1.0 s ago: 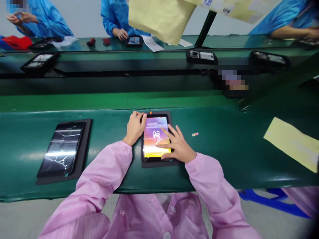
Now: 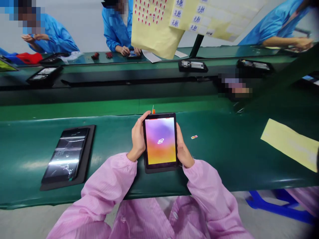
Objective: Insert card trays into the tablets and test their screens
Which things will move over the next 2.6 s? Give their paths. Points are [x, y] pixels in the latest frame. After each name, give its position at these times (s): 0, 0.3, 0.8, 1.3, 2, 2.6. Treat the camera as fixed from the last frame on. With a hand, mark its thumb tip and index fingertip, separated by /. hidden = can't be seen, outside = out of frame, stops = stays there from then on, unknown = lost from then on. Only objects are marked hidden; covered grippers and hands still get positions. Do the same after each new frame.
black tablet with lit screen: [160, 141] [163, 129] [162, 137] stops
small card with orange tab: [154, 111] [157, 100] [159, 115] hidden hidden hidden
left hand: [139, 119]/[149, 112] [136, 112]/[140, 97] [144, 112]/[155, 109] [144, 117]/[155, 116] [145, 118]/[158, 120] [145, 117]/[157, 120]
right hand: [178, 144]/[179, 124] [187, 138]/[183, 112] [163, 119]/[162, 119] [159, 120]/[161, 123] [160, 122]/[160, 124] [161, 121]/[160, 120]

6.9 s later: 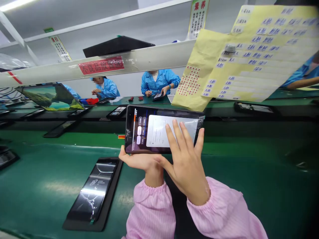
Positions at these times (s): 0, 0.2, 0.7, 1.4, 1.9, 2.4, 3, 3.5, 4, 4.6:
black tablet with lit screen: [163, 131] [162, 130] [172, 148] [193, 164] [190, 172] [192, 175] stops
small card with orange tab: [122, 137] [122, 135] [148, 119] [185, 128] hidden hidden hidden hidden hidden [192, 153]
left hand: [123, 143]/[142, 125] [122, 143]/[136, 129] [142, 123]/[153, 121] [171, 124]/[182, 136] [173, 142]/[184, 149] [175, 146]/[187, 152] stops
right hand: [157, 153]/[166, 127] [149, 167]/[161, 137] [189, 196]/[179, 169] [201, 134]/[196, 130] [187, 148]/[189, 150] [189, 152]/[192, 156] [189, 151]/[192, 154] [190, 152]/[192, 153] [189, 154]/[192, 155] [189, 155]/[192, 154]

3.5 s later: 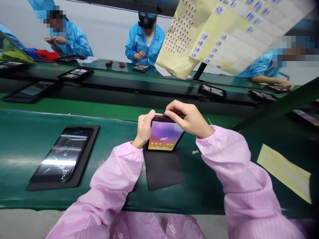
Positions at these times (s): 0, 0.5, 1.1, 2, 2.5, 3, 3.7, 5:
black tablet with lit screen: [164, 134] [164, 136] [166, 135] [163, 147] [159, 151] [163, 151] [160, 146] hidden
small card with orange tab: hidden hidden [167, 113] [188, 143] [196, 154] stops
left hand: [154, 109]/[164, 118] [153, 110]/[164, 119] [153, 109]/[163, 118] [140, 120]/[143, 128] [134, 124]/[138, 130] [137, 124]/[140, 130] [124, 143]/[131, 143] unknown
right hand: [166, 114]/[168, 116] [165, 116]/[168, 118] [165, 117]/[168, 117] [177, 152]/[184, 137] [151, 178]/[154, 157] [158, 189]/[158, 168] [131, 173]/[144, 149] [164, 188]/[189, 159]

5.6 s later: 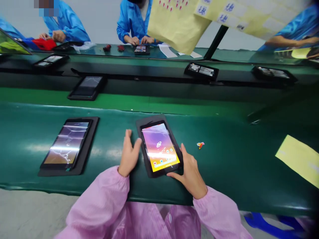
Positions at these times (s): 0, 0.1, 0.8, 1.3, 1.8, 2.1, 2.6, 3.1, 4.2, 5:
black tablet with lit screen: [160, 147] [159, 146] [163, 98] [233, 89] stops
black tablet with screen film: [68, 143] [68, 143] [68, 143] [68, 143] [65, 143] [74, 141] [104, 154] [154, 148] [174, 142] [180, 142]
dark-screen tablet on a pad: [87, 87] [87, 87] [80, 84] [83, 89] [77, 88] [62, 105] [57, 140] [76, 141] stops
black foam pad: [159, 146] [159, 147] [163, 100] [232, 93] stops
black foam pad: [72, 147] [72, 147] [77, 147] [80, 146] [68, 150] [77, 145] [106, 157] [158, 153] [167, 168] [167, 168]
small card with orange tab: [200, 146] [200, 146] [200, 146] [200, 146] [200, 146] [200, 146] [200, 146] [200, 146] [219, 140] [181, 123]
left hand: [139, 138]/[130, 128] [147, 147]/[137, 132] [101, 94]/[97, 96] [86, 100]/[79, 101] [71, 95]/[65, 99] [48, 115]/[46, 119] [49, 175]/[52, 169] [133, 138]/[134, 136] [181, 123]/[169, 118] [175, 116]/[175, 119]
right hand: [167, 171]/[183, 145] [168, 170]/[181, 141] [166, 109]/[180, 94] [68, 182]/[70, 170] [71, 174]/[66, 169] [87, 166]/[88, 161] [129, 167]/[128, 158] [166, 184]/[168, 176] [224, 137]/[224, 140] [187, 123]/[186, 125]

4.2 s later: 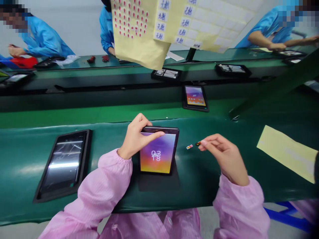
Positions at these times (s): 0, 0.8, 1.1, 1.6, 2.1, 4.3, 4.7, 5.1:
black tablet with screen film: [159, 151] [160, 152] [157, 151] [157, 146] [159, 141] [154, 156] stops
black foam pad: [159, 181] [159, 181] [159, 181] [159, 181] [159, 181] [159, 181] [159, 181] [153, 160]
small card with orange tab: [199, 143] [154, 139] [152, 136] [152, 128] [156, 121] [147, 128] [147, 128] [136, 135]
left hand: [162, 133]/[150, 129] [145, 136]/[148, 137] [141, 133]/[145, 134] [142, 126]/[145, 127] [140, 113]/[154, 116] unknown
right hand: [201, 142]/[203, 143] [155, 141]/[156, 142] [153, 139]/[153, 140] [151, 131]/[154, 136] [166, 145]/[162, 129] [177, 139]/[173, 132] [164, 186]/[180, 157] [175, 180]/[175, 151]

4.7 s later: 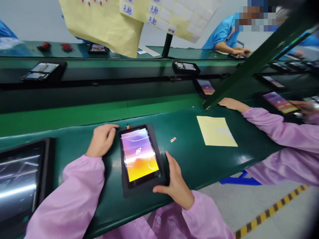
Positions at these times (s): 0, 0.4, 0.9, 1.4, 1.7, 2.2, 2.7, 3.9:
black tablet with screen film: [140, 155] [138, 156] [133, 161] [133, 160] [134, 158] [118, 153] [108, 163] [107, 162]
black foam pad: [142, 161] [139, 160] [130, 169] [129, 192] stops
small card with orange tab: [128, 127] [116, 136] [110, 140] [121, 131] [126, 126] [119, 121] [113, 136] [116, 140]
left hand: [116, 130]/[120, 127] [105, 153]/[111, 143] [109, 157]/[106, 148] [114, 145]/[115, 142] [109, 137]/[116, 133] [75, 145]/[99, 131] [73, 160]/[98, 141] [72, 165]/[100, 145]
right hand: [152, 185]/[165, 151] [162, 175]/[160, 146] [158, 179]/[150, 152] [138, 158]/[144, 138] [139, 155]/[145, 133] [123, 136]/[117, 122] [96, 146]/[100, 148] [94, 154]/[97, 154]

